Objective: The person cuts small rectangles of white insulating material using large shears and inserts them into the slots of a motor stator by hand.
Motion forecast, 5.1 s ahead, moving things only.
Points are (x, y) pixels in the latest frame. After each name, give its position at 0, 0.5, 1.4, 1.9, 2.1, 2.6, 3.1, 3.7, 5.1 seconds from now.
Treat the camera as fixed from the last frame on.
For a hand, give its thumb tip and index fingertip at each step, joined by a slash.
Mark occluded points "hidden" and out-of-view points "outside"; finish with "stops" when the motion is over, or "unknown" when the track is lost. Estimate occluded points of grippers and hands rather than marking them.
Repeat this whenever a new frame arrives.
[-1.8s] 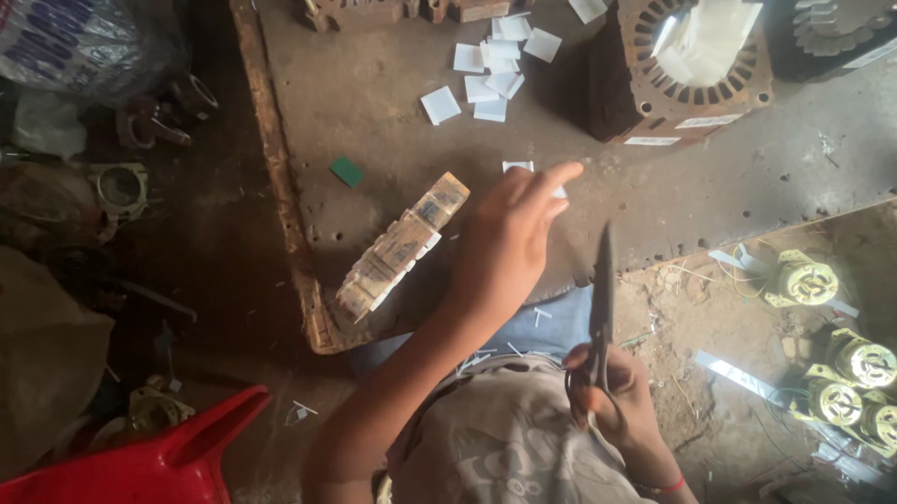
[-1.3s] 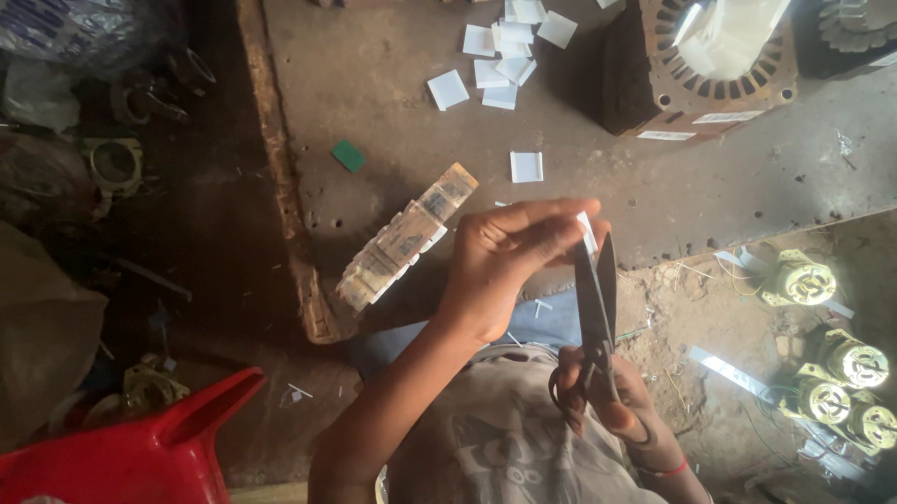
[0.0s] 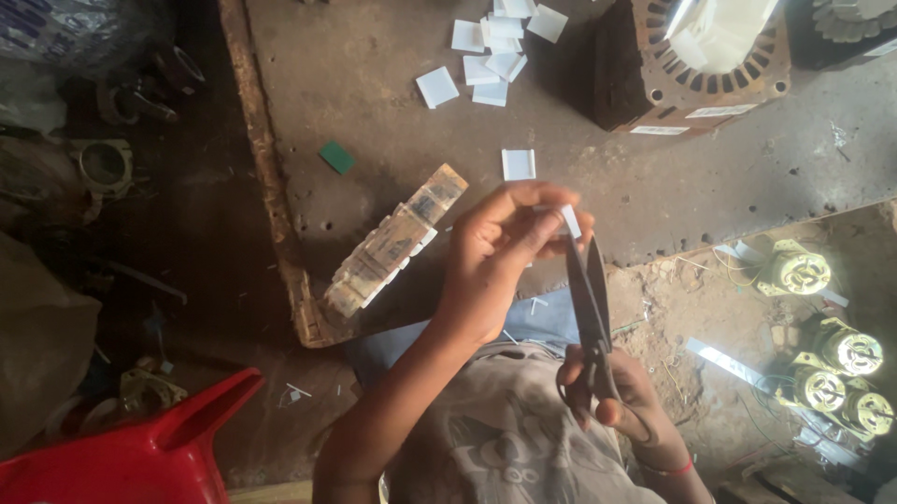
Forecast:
large metal shears: (593, 336) (597, 337) (636, 208) (633, 170) stops
laminated motor stator core: (395, 239) (395, 239) (395, 239) (395, 239) (395, 239) (395, 239) (395, 239) (410, 225) (406, 244)
white insulation rectangle: (569, 221) (582, 244) (591, 272) (596, 288) (571, 300) (571, 321) (541, 296) (438, 246) (435, 261)
left hand: (555, 214)/(570, 197) (571, 246)/(587, 224) (542, 238)/(543, 236) (584, 334)/(577, 295) (546, 313)/(557, 296) (585, 348)/(567, 322) (549, 357)/(532, 323) (347, 315)/(372, 214) (383, 312)/(343, 261)
right hand: (608, 412)/(567, 379) (610, 412)/(566, 381) (679, 267)/(669, 229) (605, 295)/(606, 290) (588, 314)/(588, 306) (591, 326)/(591, 317) (551, 310)/(565, 290) (462, 256)/(452, 249) (456, 263)/(451, 256)

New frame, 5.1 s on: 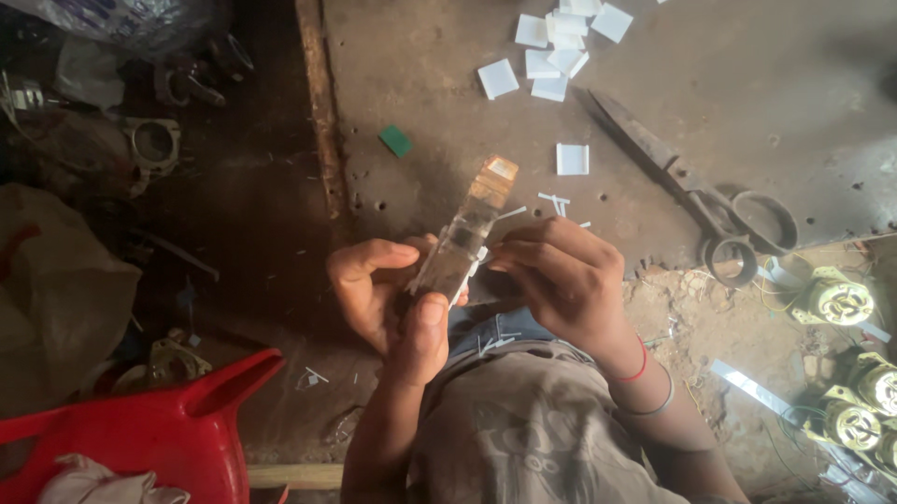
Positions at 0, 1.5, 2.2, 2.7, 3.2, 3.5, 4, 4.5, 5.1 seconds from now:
large metal shears: (687, 182) (687, 182) (687, 182) (687, 182) (687, 182) (687, 182) (698, 240) (701, 257) (652, 309)
laminated motor stator core: (464, 235) (456, 233) (469, 215) stops
white insulation rectangle: (572, 160) (572, 160) (572, 160) (572, 160) (572, 160) (572, 160) (570, 149) (578, 201) (609, 226)
left hand: (434, 300)/(395, 246) (424, 298)/(395, 251) (424, 208)/(436, 195) (377, 276)/(419, 198) (474, 251)/(434, 204) (454, 262)/(358, 229) (593, 208)/(576, 162) (600, 223)/(586, 203) (594, 238)/(608, 204)
right hand: (501, 258)/(498, 251) (493, 247)/(512, 237) (473, 254)/(486, 238) (477, 247)/(486, 237) (605, 256)/(600, 236) (735, 250)/(732, 236) (672, 317)/(719, 266) (633, 309)/(655, 279) (621, 367)/(616, 347)

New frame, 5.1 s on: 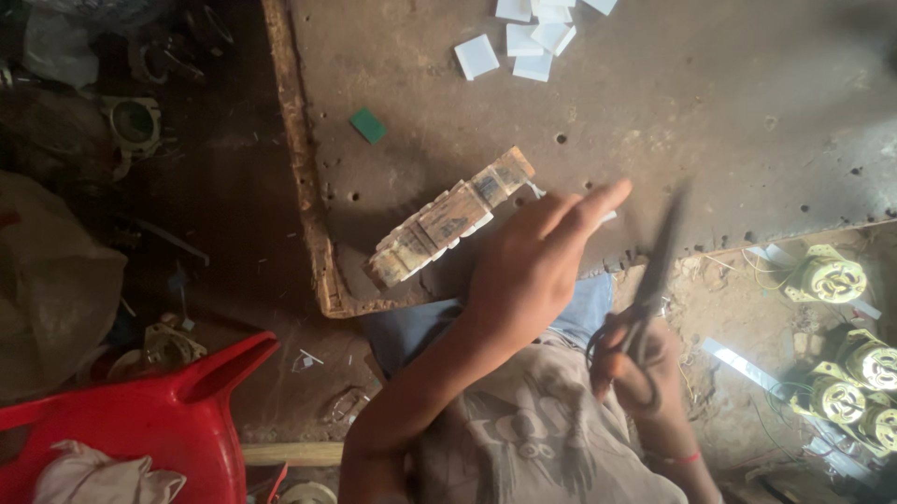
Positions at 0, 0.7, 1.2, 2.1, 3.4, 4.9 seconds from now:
large metal shears: (648, 301) (623, 356) (618, 350) (611, 347) (727, 130) (727, 130)
white insulation rectangle: (605, 217) (594, 262) (596, 260) (580, 258) (583, 276) hidden
left hand: (590, 231)/(605, 196) (585, 265)/(596, 242) (587, 264)/(602, 241) (573, 262)/(582, 236) (570, 285)/(575, 286) (340, 320)/(349, 190)
right hand: (616, 360)/(611, 339) (655, 430)/(607, 402) (595, 413)/(605, 388) (628, 419)/(596, 382) (678, 247)/(681, 239) (477, 244)/(470, 239)

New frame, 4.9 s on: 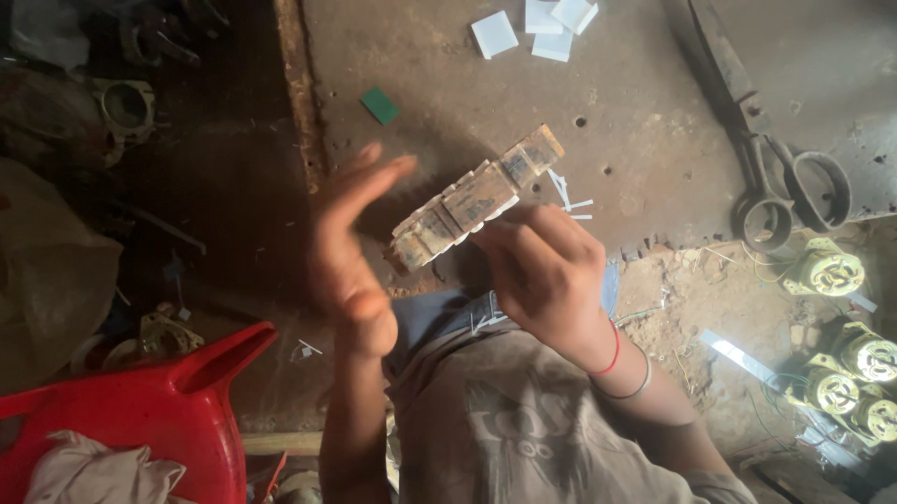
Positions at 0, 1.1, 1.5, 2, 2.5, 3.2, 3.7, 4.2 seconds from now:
laminated motor stator core: (476, 197) (478, 198) (518, 254) (506, 249) (474, 199) stops
white insulation rectangle: (551, 45) (551, 45) (551, 45) (551, 45) (551, 45) (551, 45) (561, 88) (571, 156)
left hand: (359, 315)/(365, 179) (474, 283)/(426, 186) (477, 296)/(470, 292) (450, 311)/(441, 265) (422, 258)/(393, 213) (466, 258)/(424, 175) (411, 275)/(342, 214) (561, 210)/(569, 155)
right hand: (491, 237)/(486, 233) (491, 222)/(519, 225) (488, 259)/(508, 235) (502, 266)/(516, 234) (496, 217)/(510, 214) (487, 219)/(516, 225) (576, 141)/(560, 104) (779, 231)/(778, 219)

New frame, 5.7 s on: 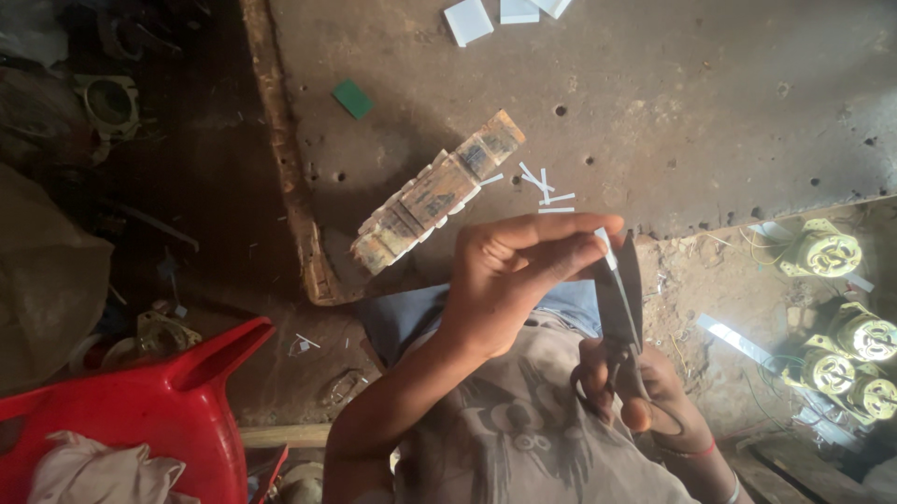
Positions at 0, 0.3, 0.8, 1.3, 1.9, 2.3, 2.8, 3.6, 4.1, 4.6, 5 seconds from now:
large metal shears: (624, 342) (620, 329) (615, 334) (619, 340) (668, 316) (710, 137) (723, 134) stops
white insulation rectangle: (604, 245) (579, 215) (588, 221) (596, 242) (584, 230) (606, 249) (597, 262) (585, 279) (589, 295) (591, 286) (592, 297)
left hand: (590, 249)/(602, 222) (577, 226)/(589, 186) (566, 217)/(578, 199) (587, 242)/(596, 220) (573, 225)/(594, 205) (575, 248)/(586, 231) (540, 267)/(563, 255) (568, 286)/(571, 267) (560, 305)/(578, 285) (573, 291)/(567, 271) (562, 293)/(577, 278)
right hand: (643, 417)/(599, 385) (596, 396)/(602, 369) (646, 413)/(595, 383) (636, 410)/(599, 384) (635, 370)/(634, 337) (685, 222)/(705, 210) (719, 291)/(700, 279) (601, 287)/(603, 275) (589, 288)/(610, 283) (610, 286)/(616, 283) (606, 299)/(608, 295)

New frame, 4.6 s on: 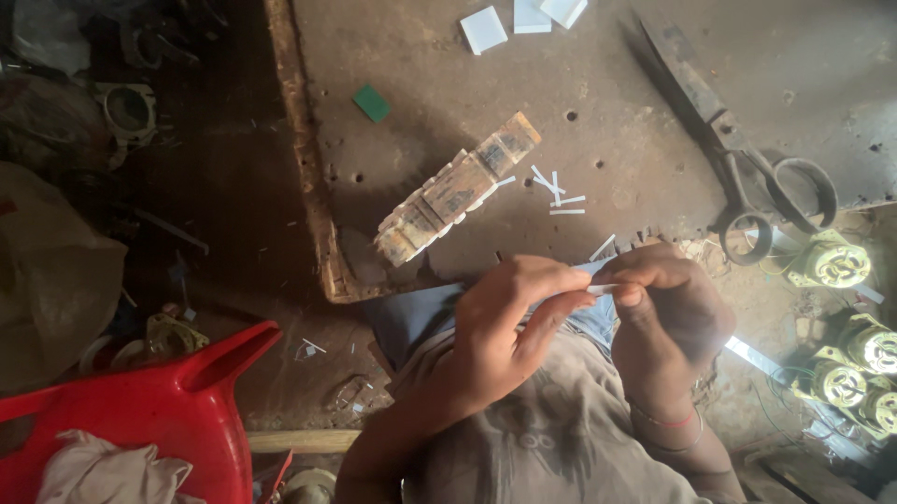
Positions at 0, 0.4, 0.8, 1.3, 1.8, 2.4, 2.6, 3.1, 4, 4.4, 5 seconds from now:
white insulation rectangle: (603, 288) (603, 299) (588, 302) (597, 297) (531, 277) (481, 226) (474, 226) (472, 222) hidden hidden hidden
left hand: (583, 295)/(578, 275) (572, 296)/(589, 281) (565, 297)/(572, 289) (580, 319)/(588, 298) (533, 331)/(508, 310) (355, 276)/(403, 145) (359, 278)/(418, 151) (355, 275)/(428, 145) (358, 282)/(424, 152) (357, 279)/(421, 144) (364, 279)/(381, 150)
right hand: (620, 290)/(626, 287) (616, 303)/(618, 299) (605, 306)/(616, 299) (617, 309)/(613, 301) (542, 289)/(555, 271) (499, 228)/(498, 221) (494, 225)/(492, 223) (484, 224)/(484, 219) (510, 216)/(517, 224) (501, 216)/(522, 232) (549, 156)/(555, 152)

